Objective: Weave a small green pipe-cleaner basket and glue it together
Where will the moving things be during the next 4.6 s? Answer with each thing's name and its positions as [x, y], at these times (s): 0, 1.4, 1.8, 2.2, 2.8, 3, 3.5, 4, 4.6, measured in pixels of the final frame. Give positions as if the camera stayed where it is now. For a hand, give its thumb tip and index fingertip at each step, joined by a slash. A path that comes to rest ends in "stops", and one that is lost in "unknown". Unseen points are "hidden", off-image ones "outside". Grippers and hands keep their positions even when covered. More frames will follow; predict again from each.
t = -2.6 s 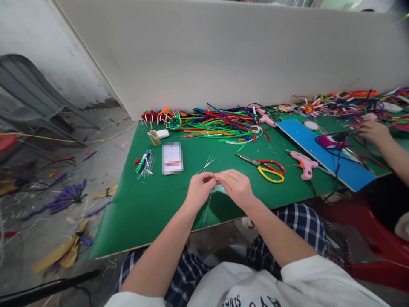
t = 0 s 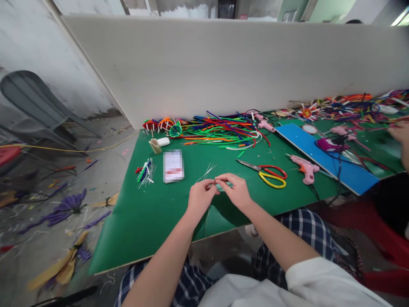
bunch of thin white wires: [214, 187] [218, 193] [216, 193] [216, 191] [218, 197] [220, 197] [218, 195] [219, 191] [221, 192]
left hand: [215, 187]/[220, 184] [219, 191]/[223, 192] [218, 192]/[223, 191] [218, 189]/[224, 189] [224, 188]/[226, 189] [226, 189]/[226, 189] [223, 187]/[224, 188] [224, 188]/[224, 190] [223, 198]/[223, 199]

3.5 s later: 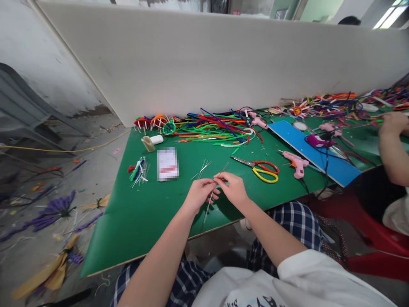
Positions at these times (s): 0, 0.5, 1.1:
left hand: [218, 183]/[219, 185] [218, 184]/[219, 186] [218, 194]/[218, 195]

